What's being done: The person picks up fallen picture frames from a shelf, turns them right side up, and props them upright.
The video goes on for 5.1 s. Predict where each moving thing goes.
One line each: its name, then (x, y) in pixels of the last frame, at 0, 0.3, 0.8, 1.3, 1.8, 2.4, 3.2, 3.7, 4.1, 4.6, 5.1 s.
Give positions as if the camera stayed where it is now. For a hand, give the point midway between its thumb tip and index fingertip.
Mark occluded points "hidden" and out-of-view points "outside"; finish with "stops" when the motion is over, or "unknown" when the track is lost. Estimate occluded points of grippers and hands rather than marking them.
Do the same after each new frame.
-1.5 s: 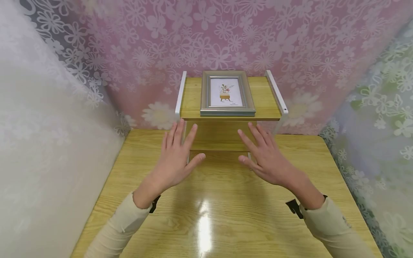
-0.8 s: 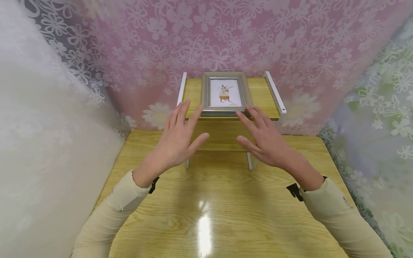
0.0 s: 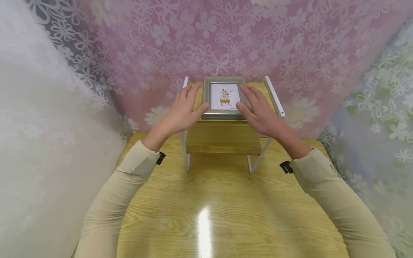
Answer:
silver-beige picture frame with plant print: (225, 97) (225, 97) (225, 97) (225, 96) (225, 97) (226, 92) (228, 88) (231, 87) (232, 88) (234, 93) (234, 93)
left hand: (210, 94) (209, 90) (209, 84) (211, 88) (213, 97) (211, 89) (210, 87) (211, 89) (212, 92) (213, 97) (213, 98)
right hand: (243, 95) (246, 88) (249, 83) (247, 84) (245, 88) (249, 81) (255, 88) (260, 88) (263, 89) stops

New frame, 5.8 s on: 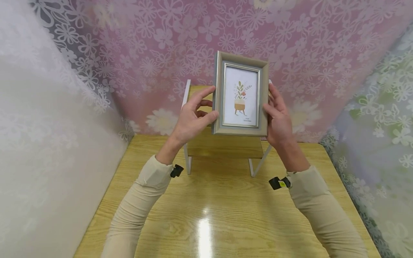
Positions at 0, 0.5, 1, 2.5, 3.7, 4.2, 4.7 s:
silver-beige picture frame with plant print: (241, 95) (243, 95) (245, 96) (255, 96) (252, 97) (250, 94) (245, 90)
left hand: (220, 100) (222, 102) (225, 106) (227, 114) (217, 111) (220, 100) (221, 99)

